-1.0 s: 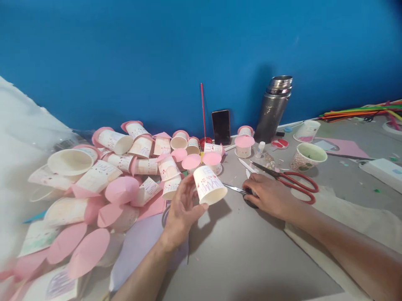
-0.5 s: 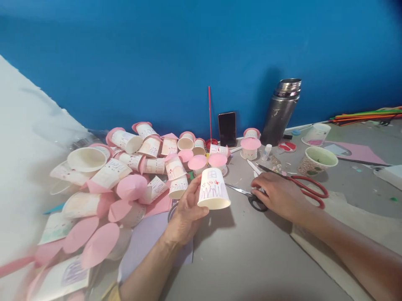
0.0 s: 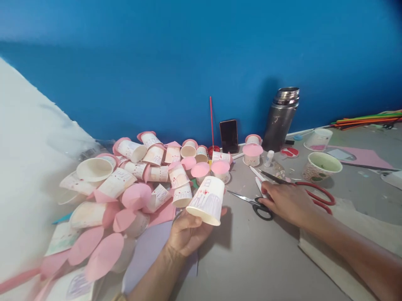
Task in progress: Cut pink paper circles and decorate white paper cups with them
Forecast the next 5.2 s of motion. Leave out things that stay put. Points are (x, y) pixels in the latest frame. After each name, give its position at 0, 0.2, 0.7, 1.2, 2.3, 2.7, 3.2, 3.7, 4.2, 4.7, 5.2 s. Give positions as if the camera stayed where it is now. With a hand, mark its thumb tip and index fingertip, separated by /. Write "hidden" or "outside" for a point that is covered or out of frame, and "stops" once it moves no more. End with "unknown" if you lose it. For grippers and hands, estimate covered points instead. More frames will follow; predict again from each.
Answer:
white paper cup with drawings: (207, 201) (209, 204) (205, 194) (226, 201) (220, 207) stops
metal ring: (181, 228) (181, 228) (181, 228) (181, 228) (181, 228) (181, 228) (181, 228) (181, 228) (183, 229) (199, 207) (211, 221)
white marker pen: hidden hidden hidden (180, 250) (180, 250) (180, 250) (180, 250) (180, 250) (180, 243) (188, 210) (200, 217)
left hand: (202, 221)/(209, 186) (200, 223)/(211, 188) (191, 197)/(212, 191) (217, 213)/(219, 191) (206, 215)/(212, 185) (193, 199)/(194, 189) (162, 245)/(166, 244) (166, 217)/(169, 215) (164, 216)/(170, 212) (163, 213)/(169, 213) (160, 215)/(166, 212)
right hand: (262, 197)/(267, 196) (262, 195)/(264, 193) (258, 189)/(260, 192) (254, 194)/(256, 199) (260, 188)/(259, 194) (267, 178)/(268, 181) (262, 189)/(263, 189) (249, 213)/(250, 217) (198, 248)/(185, 242) (198, 234)/(195, 231) (179, 220)/(177, 219)

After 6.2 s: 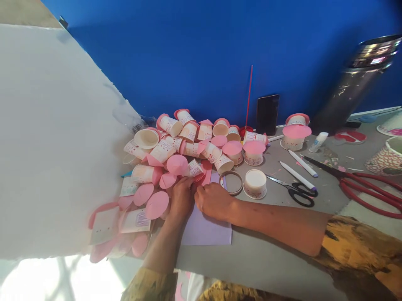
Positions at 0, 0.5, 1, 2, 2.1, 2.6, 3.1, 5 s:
white paper cup with drawings: (255, 183) (255, 183) (255, 183) (268, 157) (278, 151) (280, 149) stops
metal ring: (231, 182) (231, 182) (231, 182) (231, 182) (231, 182) (231, 182) (241, 196) hidden
white marker pen: (222, 181) (222, 181) (222, 181) (222, 181) (222, 181) (222, 181) (249, 206) hidden
large pink paper sheet: (206, 177) (206, 190) (209, 209) (215, 214) (215, 214) (215, 214) (215, 214) (220, 211)
lavender paper sheet: (206, 224) (203, 233) (211, 257) (221, 265) stops
left hand: (192, 185)/(197, 187) (193, 184)/(195, 187) (192, 184)/(196, 184) (194, 181)/(197, 180) (194, 181)/(197, 180) (195, 182)/(199, 176) (195, 183)/(198, 182) (196, 186)/(201, 183)
right hand: (203, 199)/(201, 199) (214, 211)/(212, 213) (239, 242)/(235, 242) (272, 156)/(272, 148) (279, 149)/(281, 142) (282, 146)/(288, 134) (254, 223)/(247, 208) (260, 237)/(244, 240)

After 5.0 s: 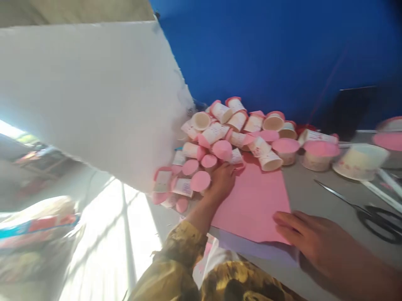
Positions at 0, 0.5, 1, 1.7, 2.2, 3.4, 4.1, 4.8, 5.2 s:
small black-handled scissors: (363, 212) (363, 212) (363, 212) (363, 212) (363, 212) (339, 198) (321, 199) (322, 198) (326, 195)
large pink paper sheet: (254, 201) hidden hidden (326, 254) (299, 238) (318, 247) (309, 232) (325, 224) (325, 224)
lavender paper sheet: (254, 248) (254, 248) (245, 205) (225, 190) stops
left hand: (234, 171)/(238, 170) (237, 171)/(243, 166) (257, 225)/(259, 194) (292, 225)/(304, 202) (302, 279)/(308, 227) outside/(352, 272) outside outside (308, 217)/(323, 217)

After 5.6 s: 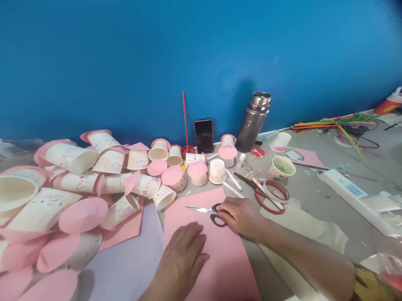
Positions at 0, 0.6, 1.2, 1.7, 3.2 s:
small black-handled scissors: (211, 212) (211, 212) (211, 212) (211, 212) (222, 214)
metal ring: (276, 191) (276, 191) (276, 191) (273, 190) (212, 243)
left hand: (203, 250)/(206, 240) (185, 259)/(187, 263) (181, 284)/(187, 260) (200, 267)/(205, 254) (203, 270)/(213, 262)
right hand: (219, 211)/(219, 213) (221, 211)/(222, 213) (219, 219)/(222, 222) (278, 199)/(276, 201) (231, 216)/(231, 213)

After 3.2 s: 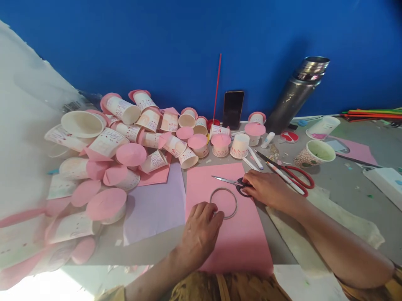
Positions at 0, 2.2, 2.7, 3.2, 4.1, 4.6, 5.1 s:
small black-handled scissors: (237, 184) (240, 187) (239, 187) (243, 181) (251, 181) stops
metal ring: (224, 203) (206, 182) (203, 181) stops
white marker pen: (286, 178) (286, 178) (286, 178) (286, 178) (287, 176) (275, 167) (283, 174)
left hand: (214, 219)/(223, 216) (216, 213)/(213, 199) (207, 211)/(211, 195) (207, 209)/(210, 192) (212, 208)/(209, 191) (212, 208)/(210, 192) (217, 213)/(210, 193)
right hand: (245, 187)/(246, 185) (248, 193)/(251, 192) (247, 192)/(250, 192) (252, 184)/(258, 184) (278, 161)/(280, 164) (280, 170)/(287, 173) (270, 168)/(270, 165)

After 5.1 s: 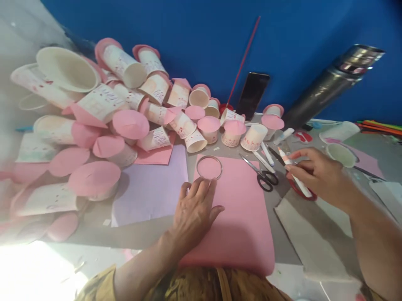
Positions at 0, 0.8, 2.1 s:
white marker pen: (295, 174) (209, 137) (222, 141)
left hand: (221, 204)/(216, 182) (224, 210)/(215, 183) (226, 214)/(215, 182)
right hand: (288, 165)/(286, 162) (199, 145)/(204, 148) (216, 146)/(219, 152)

